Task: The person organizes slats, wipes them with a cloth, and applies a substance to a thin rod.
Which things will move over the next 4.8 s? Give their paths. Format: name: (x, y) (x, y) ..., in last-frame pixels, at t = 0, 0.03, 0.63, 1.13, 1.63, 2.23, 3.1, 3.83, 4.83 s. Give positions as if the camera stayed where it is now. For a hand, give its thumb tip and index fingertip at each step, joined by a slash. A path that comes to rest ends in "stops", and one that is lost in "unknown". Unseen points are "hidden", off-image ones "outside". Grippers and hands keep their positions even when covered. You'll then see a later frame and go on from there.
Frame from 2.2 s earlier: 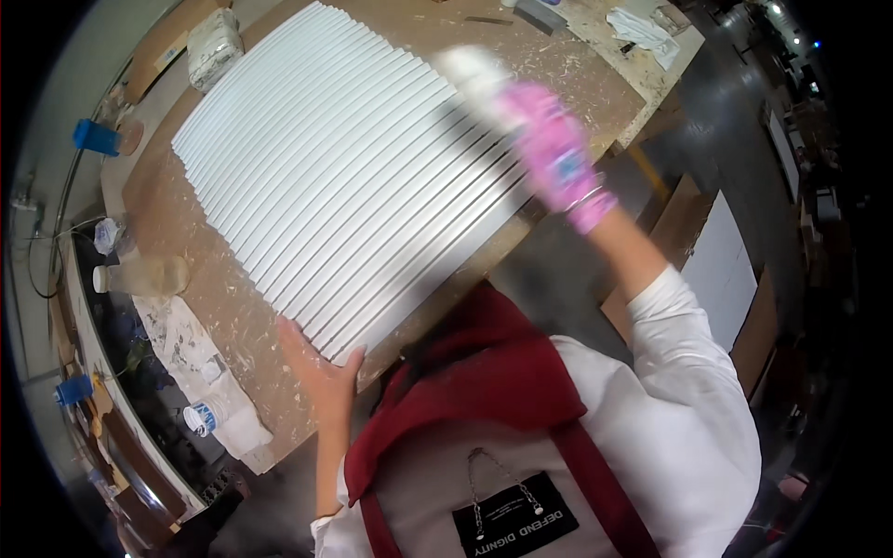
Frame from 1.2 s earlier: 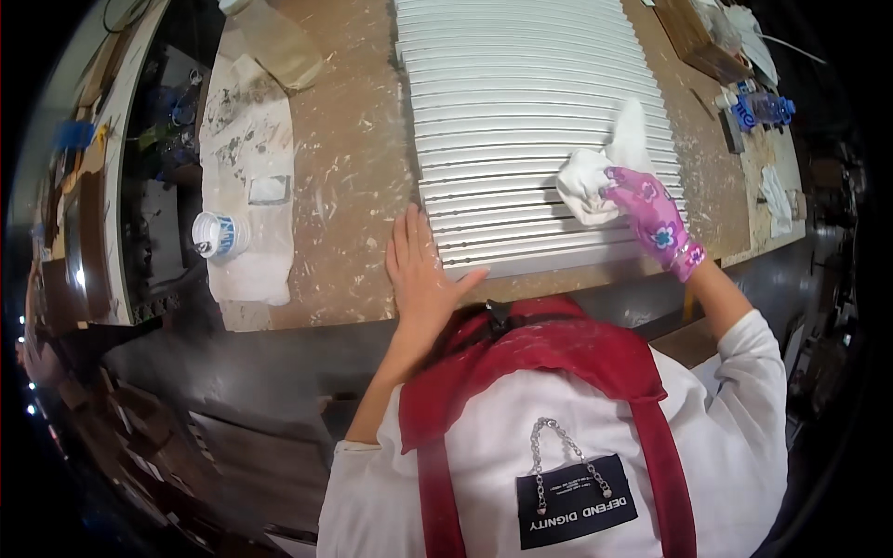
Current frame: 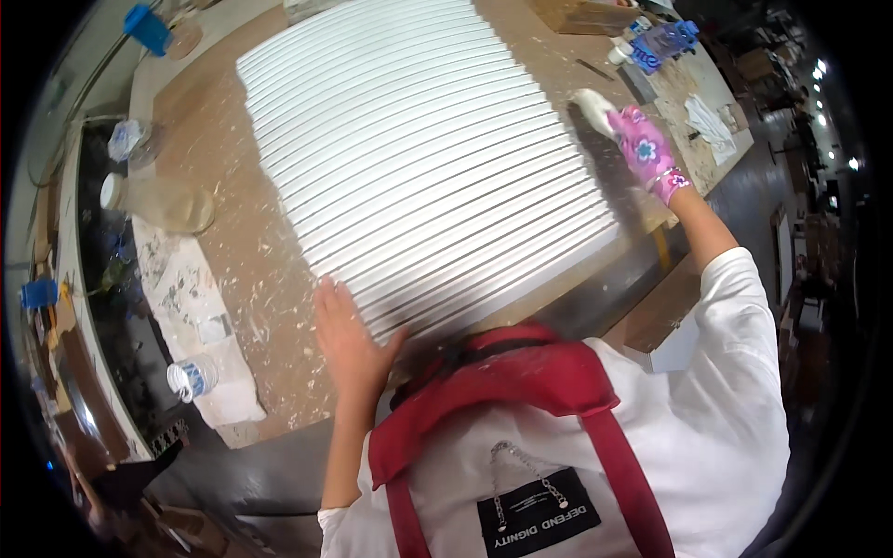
white cloth: (596, 112) (603, 104) (524, 60) (542, 102) (417, 125) (446, 98) (486, 6) (359, 120) (368, 96)
left hand: (398, 329)/(340, 283) (398, 330)/(341, 283) (340, 285)/(282, 256) (360, 272)/(298, 248) (345, 283)/(285, 250) (347, 225)/(303, 176) (304, 198)/(271, 154) (312, 192)/(281, 151) (315, 197)/(269, 176)
right hand: (595, 137)/(590, 123) (606, 130)/(604, 117) (553, 95)/(550, 80) (558, 134)/(553, 112) (459, 156)/(436, 153) (480, 122)/(462, 120) (502, 44)/(491, 36) (321, 165)/(305, 149) (425, 125)/(383, 122)

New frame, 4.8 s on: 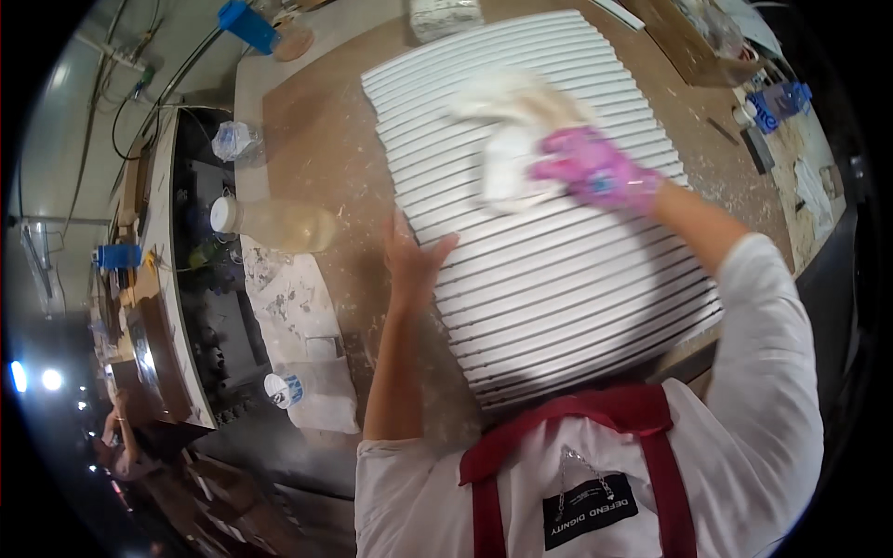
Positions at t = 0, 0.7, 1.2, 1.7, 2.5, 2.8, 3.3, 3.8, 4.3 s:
white cloth: (513, 139) (635, 81) (446, 128) (456, 53) (541, 22) (597, 4) (458, 20) (329, 68) (329, 86)
left hand: (447, 234)/(399, 203) (452, 235)/(394, 204) (443, 230)/(393, 186) (405, 126)/(392, 98) (417, 124)/(402, 99) (447, 99)/(420, 62) (512, 47)/(491, 17) (361, 68)/(353, 66) (341, 86)/(334, 83)
right hand: (569, 180)/(530, 173) (654, 104)/(635, 87) (421, 173)/(411, 161) (491, 76)/(480, 71) (540, 27)/(545, 30) (607, 3)/outside (540, 34)/(538, 10) (534, 42)/(537, 17) unknown

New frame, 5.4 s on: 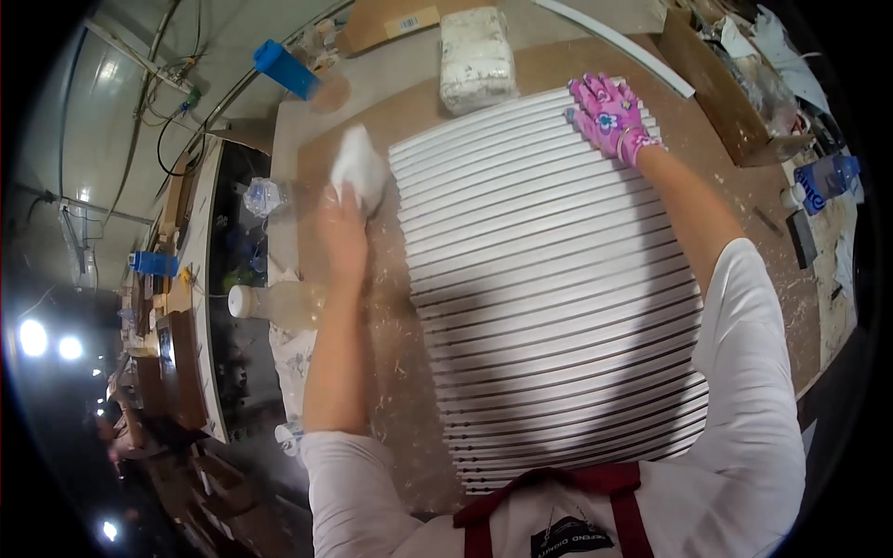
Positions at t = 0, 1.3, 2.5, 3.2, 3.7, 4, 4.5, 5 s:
white cloth: (357, 167) (542, 162) (404, 171) (360, 213) (522, 82) (545, 103) (715, 162) (724, 179)
row of white slats: (547, 265) (547, 265) (547, 265) (547, 265) (547, 265) (547, 265) (547, 265) (576, 265)
left hand: (359, 194)/(351, 179) (532, 175)/(523, 141) (393, 190)/(394, 170) (355, 213)/(349, 195) (453, 138)/(430, 123) (452, 148)/(430, 130) (390, 184)/(374, 171) (404, 222)/(386, 208)
right hand: (575, 116)/(578, 83) (587, 121)/(573, 88) (576, 143)/(578, 108) (575, 145)/(578, 111) (524, 103)/(519, 87) (557, 107)/(544, 95) (696, 170)/(706, 136) (647, 166)/(658, 134)

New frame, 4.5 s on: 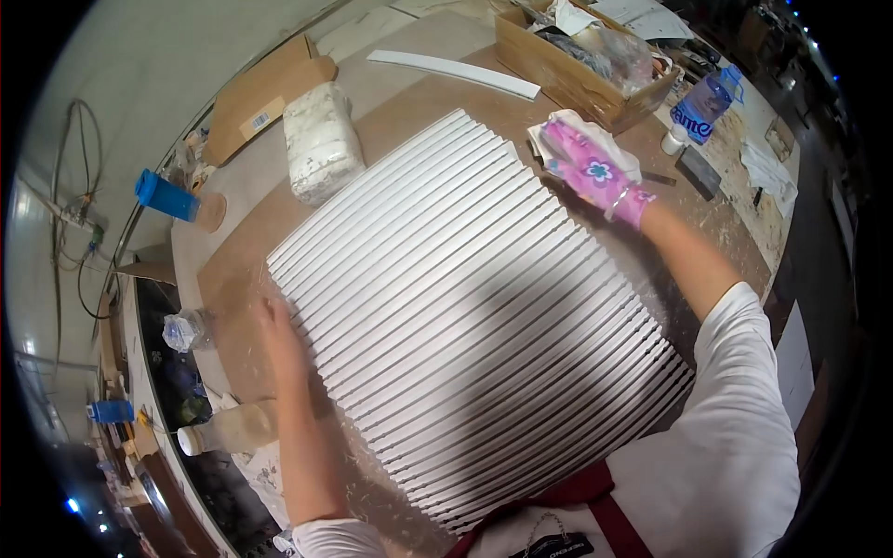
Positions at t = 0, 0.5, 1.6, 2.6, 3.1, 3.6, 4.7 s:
white cloth: (583, 146) (602, 163) stops
row of white slats: (467, 304) (474, 304) (495, 344) (482, 349) (463, 349) stops
left hand: (279, 290)/(264, 280) (307, 318)/(288, 309) (423, 394)/(386, 358) (477, 506)/(427, 499) outside (291, 553)/(282, 544) (280, 540)/(275, 534)
right hand: (562, 165)/(563, 127) (513, 182)/(516, 146) (673, 321)/(669, 287) (661, 344)/(657, 303) (530, 473)/(508, 451) (329, 514)/(307, 490) (331, 506)/(333, 499)

